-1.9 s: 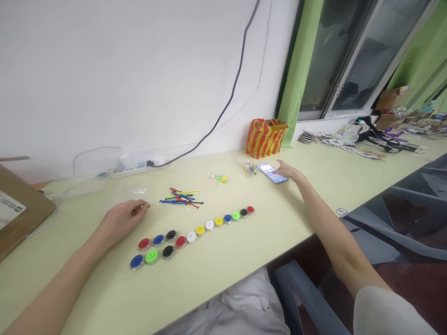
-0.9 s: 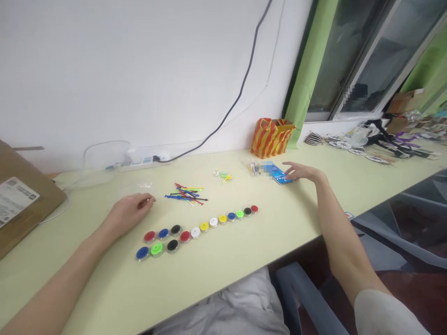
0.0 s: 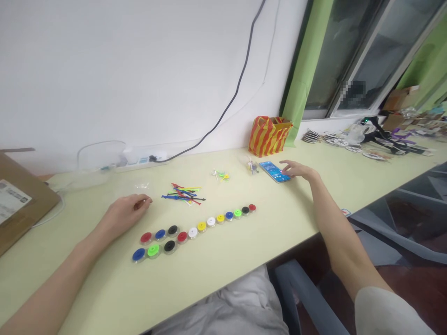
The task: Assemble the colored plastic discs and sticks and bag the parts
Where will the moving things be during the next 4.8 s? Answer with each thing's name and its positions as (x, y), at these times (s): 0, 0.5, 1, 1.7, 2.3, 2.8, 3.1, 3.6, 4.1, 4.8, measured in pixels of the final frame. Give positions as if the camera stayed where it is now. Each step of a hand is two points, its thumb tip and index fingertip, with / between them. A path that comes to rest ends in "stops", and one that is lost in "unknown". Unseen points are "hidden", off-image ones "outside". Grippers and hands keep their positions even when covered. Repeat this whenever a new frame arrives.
yellow plastic disc: (226, 177) (226, 177) (226, 177) (226, 177) (232, 177) (192, 194) (189, 200) (178, 200) (183, 200) (189, 207)
yellow plastic stick: hidden hidden hidden hidden hidden (192, 190) (192, 196) (202, 189) (183, 193) (183, 193)
left hand: (151, 201)/(150, 204) (150, 201)/(150, 204) (150, 202)/(150, 205) (154, 203)/(156, 206) (165, 205)/(169, 207) (192, 196)/(192, 196) (193, 208)/(193, 204) (179, 201)/(180, 201) (188, 207)/(181, 206) (176, 200)/(181, 192)
right hand: (281, 175)/(279, 164) (276, 170)/(279, 164) (270, 176)/(276, 158) (245, 172)/(240, 165) (233, 176)/(233, 178) (187, 195)/(196, 197) (188, 204)/(195, 205) (203, 187)/(203, 189) (190, 200)/(185, 202) (192, 209)/(188, 210)

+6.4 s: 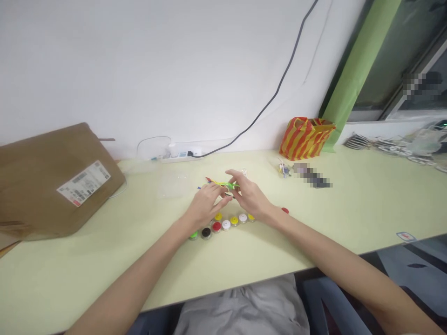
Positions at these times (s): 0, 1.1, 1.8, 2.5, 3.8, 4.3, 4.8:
green plastic disc: (230, 187) (227, 194) (230, 201) (221, 192) (229, 191) stops
green plastic stick: (230, 185) (230, 188) (232, 191) (248, 182) hidden hidden hidden
right hand: (234, 189)/(225, 177) (229, 194)/(234, 194) (231, 198)/(236, 200) (241, 180)/(244, 181) (230, 191)/(231, 192) (229, 191)/(229, 191) (232, 191)/(231, 191)

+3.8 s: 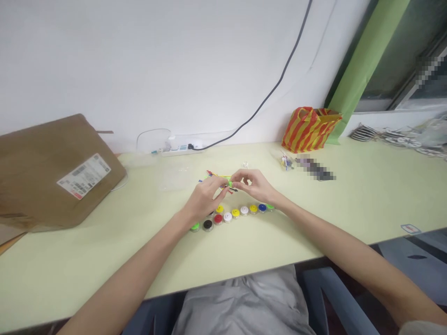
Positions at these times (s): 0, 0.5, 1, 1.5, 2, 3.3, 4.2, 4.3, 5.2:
green plastic disc: (230, 183) (228, 182) (231, 182) (230, 181) (231, 202) (228, 205) stops
white plastic disc: (244, 165) (244, 165) (244, 165) (244, 165) (244, 165) (248, 167) (253, 169) (253, 169) (216, 177)
white plastic stick: hidden hidden hidden hidden hidden hidden (247, 171) (245, 171) (216, 180)
left hand: (227, 189)/(230, 185) (224, 188)/(227, 189) (229, 189)/(230, 185) (227, 187)/(231, 184) (217, 183)/(222, 182) (216, 190)/(221, 199) (218, 190)/(222, 197) (217, 189)/(223, 195) (215, 180)/(216, 176)
right hand: (231, 184)/(232, 185) (229, 183)/(229, 183) (233, 184)/(232, 184) (232, 182)/(231, 181) (234, 198)/(231, 204) (253, 170)/(245, 165) (255, 172)/(252, 171) (255, 170)/(250, 168) (222, 179)/(213, 178)

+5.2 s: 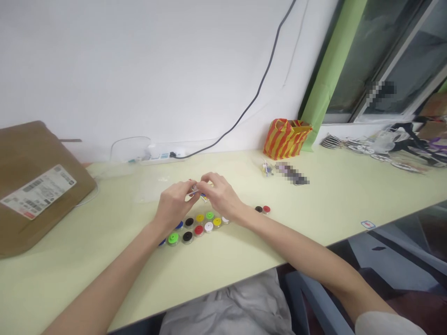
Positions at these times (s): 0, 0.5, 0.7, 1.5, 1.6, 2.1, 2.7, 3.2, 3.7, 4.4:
white plastic disc: (196, 189) (198, 190) (198, 190) (203, 194) (191, 192) (196, 192) (205, 196) (221, 206) (218, 214) (217, 213)
white plastic stick: (198, 191) (200, 189) (201, 190) (206, 194) (207, 196) (216, 185) stops
left hand: (197, 191)/(198, 187) (199, 193)/(202, 187) (199, 194)/(203, 191) (197, 197)/(203, 198) (192, 193)/(199, 191) (197, 194)/(201, 189) (211, 203)/(202, 201) (213, 214)/(211, 213) (211, 216)/(206, 218) (205, 207)/(207, 212)
right hand: (203, 190)/(194, 189) (204, 192)/(198, 188) (205, 193)/(198, 196) (215, 200)/(207, 204) (216, 199)/(207, 201) (221, 185)/(212, 185) (206, 196)/(205, 196) (225, 206)/(221, 209) (222, 215)/(219, 217) (216, 222)/(219, 212)

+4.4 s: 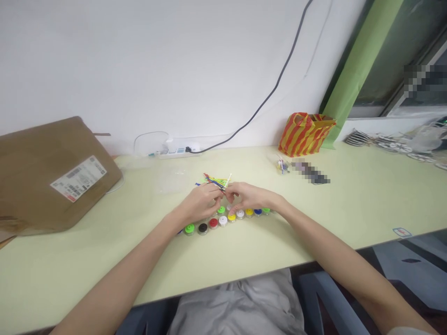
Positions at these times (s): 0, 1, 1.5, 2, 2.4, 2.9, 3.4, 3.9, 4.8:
small clear plastic bag: (282, 166) (282, 166) (273, 165) (266, 164) (269, 158) (272, 151) (267, 168) (284, 140) (196, 180)
bunch of colored discs on sticks: (284, 167) (284, 167) (275, 166) (268, 166) (272, 158) (275, 152) (272, 166) (268, 171) (268, 171)
left hand: (219, 200)/(220, 205) (181, 187)/(183, 192) (188, 191)/(189, 196) (188, 191)/(190, 197) (188, 191)/(190, 196) (188, 192)/(191, 196) (188, 192)/(191, 196) (196, 192)/(198, 198) (200, 171)/(207, 166)
right hand: (230, 215)/(233, 205) (243, 174)/(238, 173) (278, 166)/(274, 156) (275, 173)/(272, 164) (272, 160)/(274, 156) (281, 149)/(281, 155) (281, 152)/(279, 161) (286, 140)/(281, 141) (219, 187)/(219, 190)

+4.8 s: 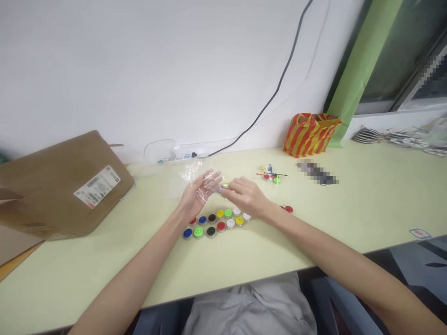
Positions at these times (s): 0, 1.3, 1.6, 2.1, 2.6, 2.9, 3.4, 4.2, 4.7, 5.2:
small clear plastic bag: (204, 185) (167, 182) (165, 185) (176, 184) stops
red plastic disc: (266, 177) (266, 177) (266, 177) (266, 177) (264, 173) (262, 173) (262, 169) (227, 192) (228, 194) (215, 191)
red plastic stick: (262, 175) (262, 175) (262, 175) (262, 175) (260, 171) (258, 173) (259, 166) (227, 196) (235, 200) (237, 186)
left hand: (207, 176)/(213, 170) (174, 178)/(174, 184) (170, 190)/(166, 181) (186, 185)/(187, 177) (185, 184)/(187, 174) (191, 180)/(196, 168) (197, 184)/(205, 171) (228, 193)/(229, 185) (232, 197)/(232, 196) (219, 189)/(216, 189)
right hand: (226, 191)/(226, 193) (252, 170)/(250, 174) (260, 166)/(258, 168) (277, 174)/(272, 171) (265, 174)/(263, 175) (261, 173)/(259, 175) (262, 168)/(260, 171) (227, 186)/(230, 190) (229, 191)/(235, 193) (234, 185)/(235, 187)

